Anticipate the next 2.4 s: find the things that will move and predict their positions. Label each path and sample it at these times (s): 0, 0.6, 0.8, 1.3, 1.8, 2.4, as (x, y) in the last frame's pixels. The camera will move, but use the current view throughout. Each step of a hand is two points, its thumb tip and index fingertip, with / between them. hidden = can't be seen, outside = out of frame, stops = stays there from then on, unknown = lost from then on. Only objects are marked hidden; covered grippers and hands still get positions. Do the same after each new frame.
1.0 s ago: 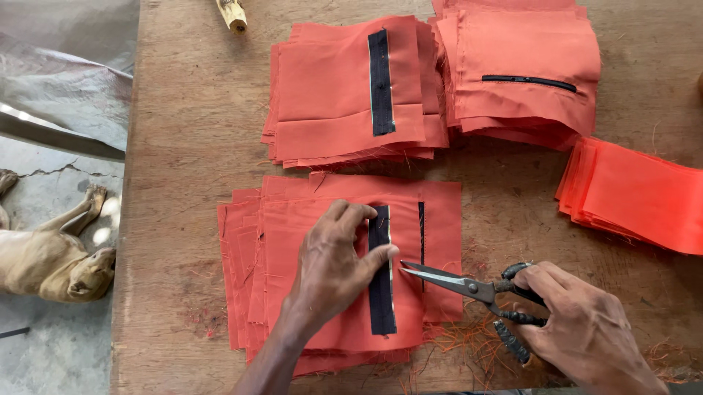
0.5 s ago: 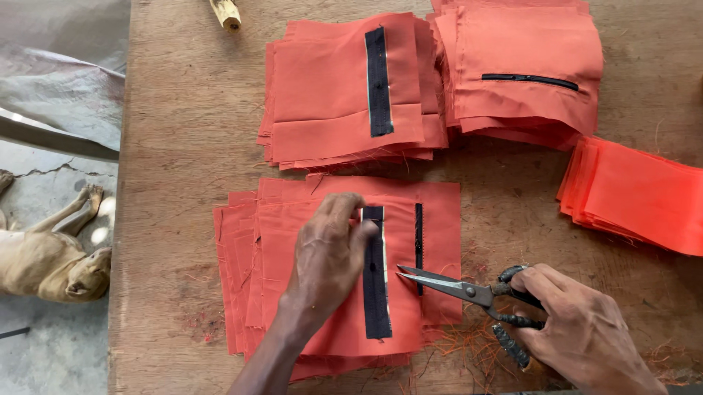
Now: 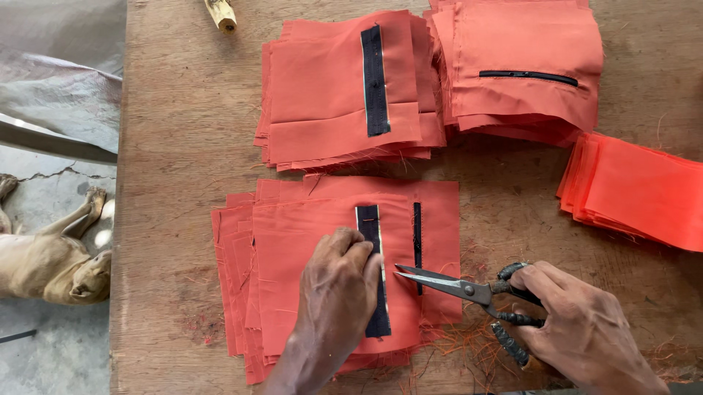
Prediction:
metal scissors with black wrapped handles: (470, 291) (457, 264) (459, 265) (463, 265) stops
right hand: (511, 324)/(521, 289) (499, 290)/(504, 252) (500, 291)/(505, 253) (496, 286)/(508, 248) (492, 282)/(508, 251) (501, 283)/(517, 246)

